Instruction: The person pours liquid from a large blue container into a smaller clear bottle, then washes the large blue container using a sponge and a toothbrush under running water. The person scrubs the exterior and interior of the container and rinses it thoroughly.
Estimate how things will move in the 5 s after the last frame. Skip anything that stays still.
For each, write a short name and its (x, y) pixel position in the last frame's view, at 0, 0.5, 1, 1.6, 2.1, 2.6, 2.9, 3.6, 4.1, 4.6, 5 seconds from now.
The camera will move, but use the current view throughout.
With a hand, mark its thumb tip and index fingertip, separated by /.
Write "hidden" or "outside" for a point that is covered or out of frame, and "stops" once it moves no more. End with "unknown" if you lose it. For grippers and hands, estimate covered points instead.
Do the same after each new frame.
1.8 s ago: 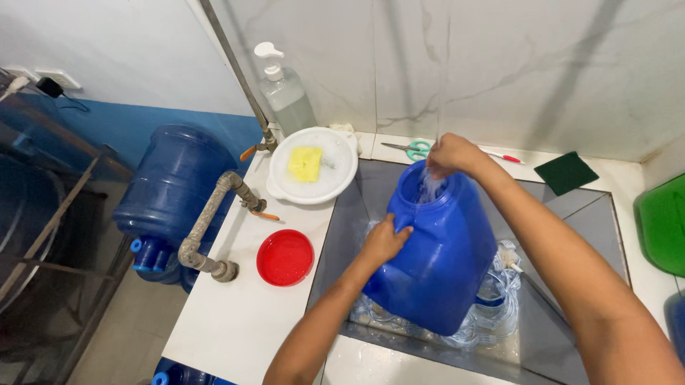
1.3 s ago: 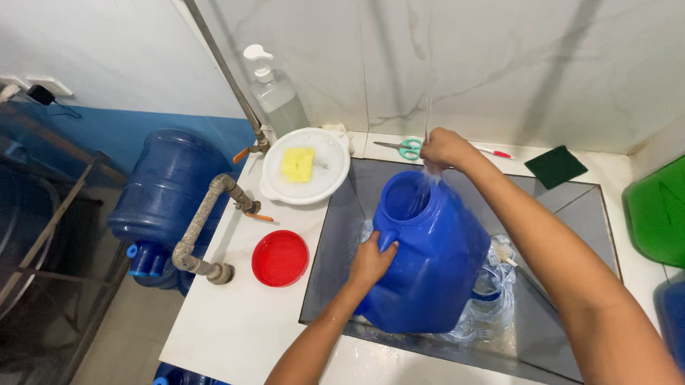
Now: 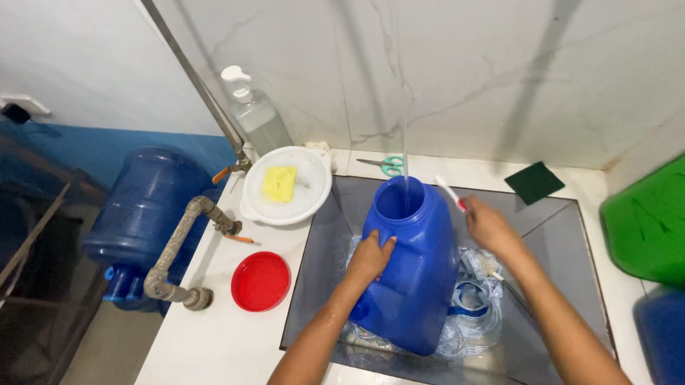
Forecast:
large blue water container: (407, 267) (420, 276) (441, 268) (457, 270) (451, 276) (450, 308) (431, 292) (416, 278) (397, 281) (391, 279) (398, 265)
red and white toothbrush: (456, 199) (460, 211) (494, 285) (503, 286) (538, 311) (515, 303) (507, 264) (439, 276) (456, 190) (472, 194) (472, 194)
left hand: (395, 239)/(378, 236) (412, 252)/(392, 242) (440, 248)/(430, 232) (456, 255)/(451, 240) (449, 261)/(440, 249) (427, 310)/(424, 293) (414, 294)/(404, 281) (399, 254)/(388, 247) (375, 258)/(365, 254) (362, 252)/(356, 264) (376, 245)/(360, 234)
right hand: (467, 212)/(463, 197) (466, 239)/(461, 214) (501, 301)/(489, 259) (505, 305)/(501, 268) (533, 335)/(531, 298) (529, 284)/(508, 278) (505, 252)/(490, 241) (454, 280)/(437, 248) (468, 202)/(459, 184) (393, 190)/(389, 199) (405, 172)/(396, 179)

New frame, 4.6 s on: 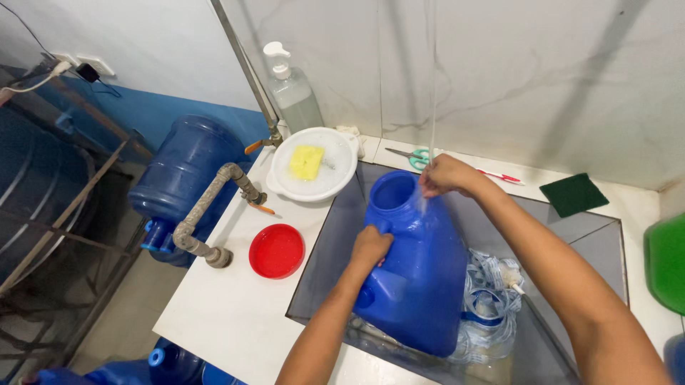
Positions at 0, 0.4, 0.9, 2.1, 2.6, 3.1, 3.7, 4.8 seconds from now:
large blue water container: (414, 265) (423, 252) (453, 246) (379, 310) (375, 302) (422, 273) (429, 253) (407, 283)
scissors with mint green handles: (412, 157) (412, 157) (412, 157) (412, 157) (412, 157) (412, 157) (412, 157) (418, 206)
left hand: (388, 235)/(381, 246) (403, 230)/(388, 217) (448, 218)/(438, 199) (343, 287)/(325, 301) (313, 286)/(295, 299) (390, 266)/(382, 256) (417, 229)/(415, 213) (375, 290)/(369, 281)
right hand: (426, 177)/(422, 186) (441, 160)/(430, 165) (440, 162)/(434, 167) (486, 284)/(474, 267) (484, 266)/(482, 253) (440, 172)/(438, 175) (434, 176)/(427, 180) (419, 212)/(423, 207)

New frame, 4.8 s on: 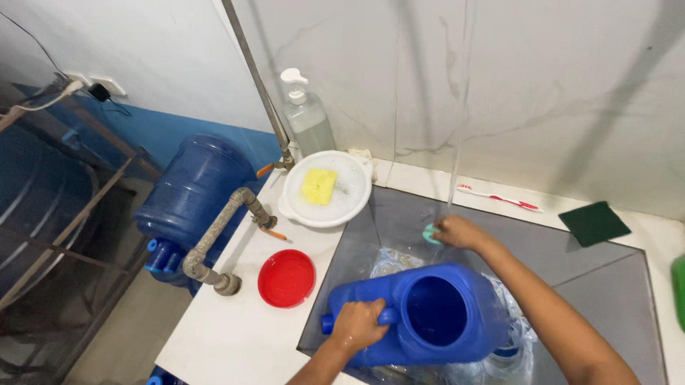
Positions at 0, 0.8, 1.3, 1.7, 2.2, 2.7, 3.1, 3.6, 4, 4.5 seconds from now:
large blue water container: (420, 315) (348, 321) (341, 322) (349, 323) (352, 314) (350, 316) (350, 319) (365, 331) (371, 339) (360, 342)
scissors with mint green handles: (431, 233) (670, 371) outside outside outside outside outside outside outside outside
white printed plastic spigot seal: hidden (492, 278) (488, 295) (503, 310) (507, 303) (503, 302) (503, 304) (518, 322) (513, 316) (502, 316)
left hand: (385, 322)/(378, 312) (217, 309)/(212, 292) (193, 301)/(191, 300) (202, 289)/(207, 284) (212, 281)/(211, 278) (213, 281)/(212, 283) (214, 284)/(213, 282) (230, 301)/(220, 300) (244, 316)/(230, 311) (237, 316)/(221, 310)
right hand: (430, 235)/(434, 229) (583, 307)/(574, 275) (626, 333)/(607, 293) (601, 318)/(595, 303) outside/(602, 367) outside/(626, 362) outside/(604, 367) (559, 342)/(560, 324) (526, 337)/(534, 322) (525, 336)/(524, 318)

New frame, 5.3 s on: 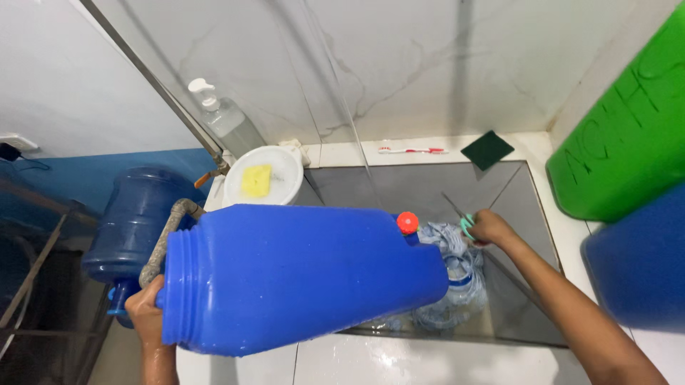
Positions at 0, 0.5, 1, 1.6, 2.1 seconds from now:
large blue water container: (303, 278) (234, 302) (227, 296) (241, 286) (264, 269)
red and white toothbrush: (413, 150) (413, 150) (413, 150) (379, 142) (358, 240)
scissors with mint green handles: (462, 218) (410, 147) (398, 148) stops
left hand: (181, 279)/(175, 277) (142, 295)/(138, 291) (135, 299)/(131, 295) (120, 300)/(116, 294) (128, 294)/(124, 287)
right hand: (463, 229)/(467, 234) (431, 158)/(430, 153) (399, 168)/(396, 162) (398, 158)/(393, 151) (429, 245)/(399, 219)

